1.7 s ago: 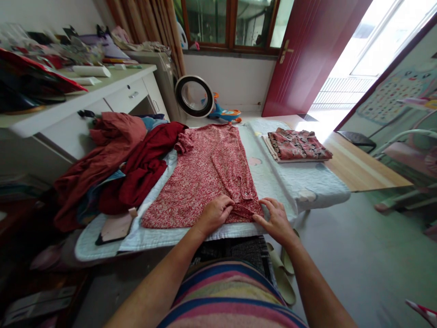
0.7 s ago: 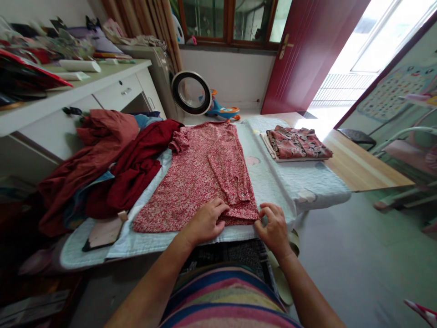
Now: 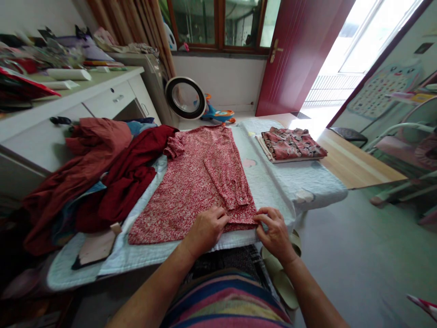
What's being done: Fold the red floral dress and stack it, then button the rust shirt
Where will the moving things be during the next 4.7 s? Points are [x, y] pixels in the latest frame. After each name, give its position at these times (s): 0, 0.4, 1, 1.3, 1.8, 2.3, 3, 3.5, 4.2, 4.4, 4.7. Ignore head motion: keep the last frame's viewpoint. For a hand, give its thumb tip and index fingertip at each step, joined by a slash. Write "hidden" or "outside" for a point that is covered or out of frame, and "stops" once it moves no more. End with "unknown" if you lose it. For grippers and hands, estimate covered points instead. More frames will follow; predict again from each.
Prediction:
left hand: [224, 224]/[228, 224] [232, 228]/[230, 230] [237, 218]/[242, 205] [239, 213]/[243, 199] [237, 215]/[243, 200] [237, 216]/[243, 201] [239, 213]/[241, 201] [200, 167]/[198, 162] [184, 156]/[180, 146] [190, 153]/[187, 142] [209, 157]/[201, 140]
right hand: [260, 224]/[254, 222] [254, 216]/[251, 215] [252, 207]/[245, 203] [243, 179]/[237, 178] [240, 155]/[236, 154] [242, 160]/[237, 160] [233, 164]/[231, 158] [230, 164]/[228, 161] [231, 163]/[229, 160] [231, 157]/[230, 155] [214, 151]/[213, 142]

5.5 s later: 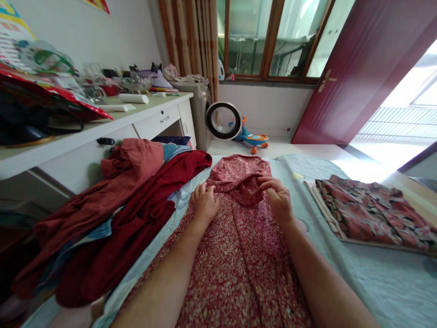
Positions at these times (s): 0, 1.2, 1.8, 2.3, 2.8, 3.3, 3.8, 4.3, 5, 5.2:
red floral dress: [236, 230] [234, 238] [234, 246] [234, 250] [249, 254] [251, 257] [253, 249] [250, 243] stops
left hand: [215, 197]/[215, 188] [212, 201]/[210, 190] [179, 237]/[174, 236] [173, 256]/[170, 252] [215, 298]/[222, 271] [214, 314]/[214, 312] [243, 293]/[235, 295] [235, 209]/[235, 208] [239, 215]/[243, 211] [239, 233]/[245, 224]
right hand: [268, 188]/[260, 188] [267, 185]/[267, 181] [274, 183]/[276, 175] [283, 183]/[286, 173] [302, 178]/[307, 171] [309, 174]/[314, 165] [299, 185]/[302, 176] [262, 200]/[258, 203] [253, 208]/[250, 211] [259, 198]/[255, 195]

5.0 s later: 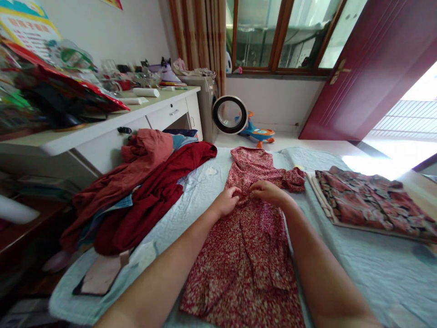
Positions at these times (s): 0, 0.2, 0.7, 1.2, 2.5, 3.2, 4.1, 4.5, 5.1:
left hand: [239, 198]/[244, 195] [239, 213]/[245, 206] [238, 229]/[230, 226] [232, 229]/[232, 233] [204, 272]/[211, 271] [198, 273]/[208, 258] [200, 281]/[201, 252] [198, 284]/[202, 254] [199, 287]/[207, 263]
right hand: [253, 193]/[250, 196] [259, 185]/[256, 183] [255, 182]/[252, 178] [257, 178]/[252, 177] [232, 283]/[224, 269] [240, 307]/[227, 286] [254, 316]/[239, 312] [240, 234]/[245, 241] [249, 234]/[250, 239]

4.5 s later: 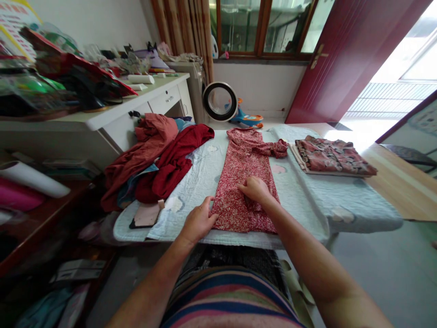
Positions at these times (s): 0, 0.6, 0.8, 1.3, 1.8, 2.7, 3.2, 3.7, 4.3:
red floral dress: [246, 179] [246, 177] [247, 178] [249, 179] [249, 179] [246, 178] [245, 175] [242, 172] [242, 169]
left hand: [216, 214]/[216, 199] [217, 216]/[220, 204] [223, 211]/[229, 204] [238, 214]/[241, 214] [236, 207]/[240, 204] [234, 177]/[235, 177] [234, 147]/[234, 148] [232, 149]/[232, 147] [229, 147]/[231, 141]
right hand: [241, 185]/[245, 190] [248, 184]/[249, 187] [250, 193]/[250, 196] [253, 185]/[252, 190] [245, 161]/[245, 162] [248, 148]/[247, 151] [243, 137]/[242, 137] [228, 135]/[228, 134] [232, 125]/[231, 127]

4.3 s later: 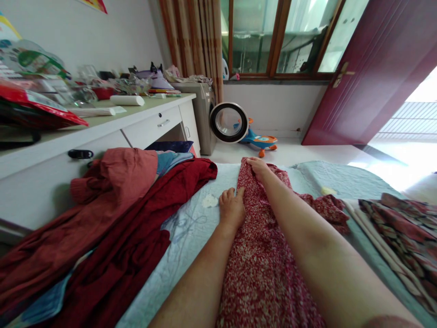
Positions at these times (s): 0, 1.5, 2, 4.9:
red floral dress: [261, 244] [270, 246] [271, 255] [266, 258]
left hand: [239, 199]/[243, 188] [251, 201]/[249, 195] [257, 208]/[252, 195] unknown
right hand: [244, 161]/[243, 164] [280, 183]/[276, 179] [332, 207]/[323, 202] outside

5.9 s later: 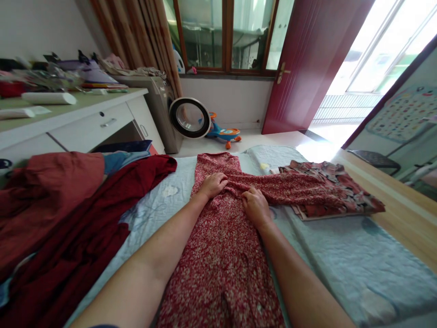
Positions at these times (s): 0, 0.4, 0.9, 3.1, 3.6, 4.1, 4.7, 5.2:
red floral dress: [221, 226] [221, 226] [222, 226] [220, 233] stops
left hand: [227, 181]/[228, 181] [229, 184]/[228, 179] [232, 190]/[229, 178] [241, 188]/[239, 180] [281, 209]/[285, 198] [275, 212]/[284, 202] [209, 196]/[208, 188] [197, 189]/[193, 182]
right hand: [243, 197]/[241, 199] [244, 200]/[244, 206] [249, 175]/[253, 174] [327, 189]/[329, 191] [322, 177]/[323, 169] [335, 181]/[342, 171] [238, 201]/[235, 200] [244, 200]/[243, 201]

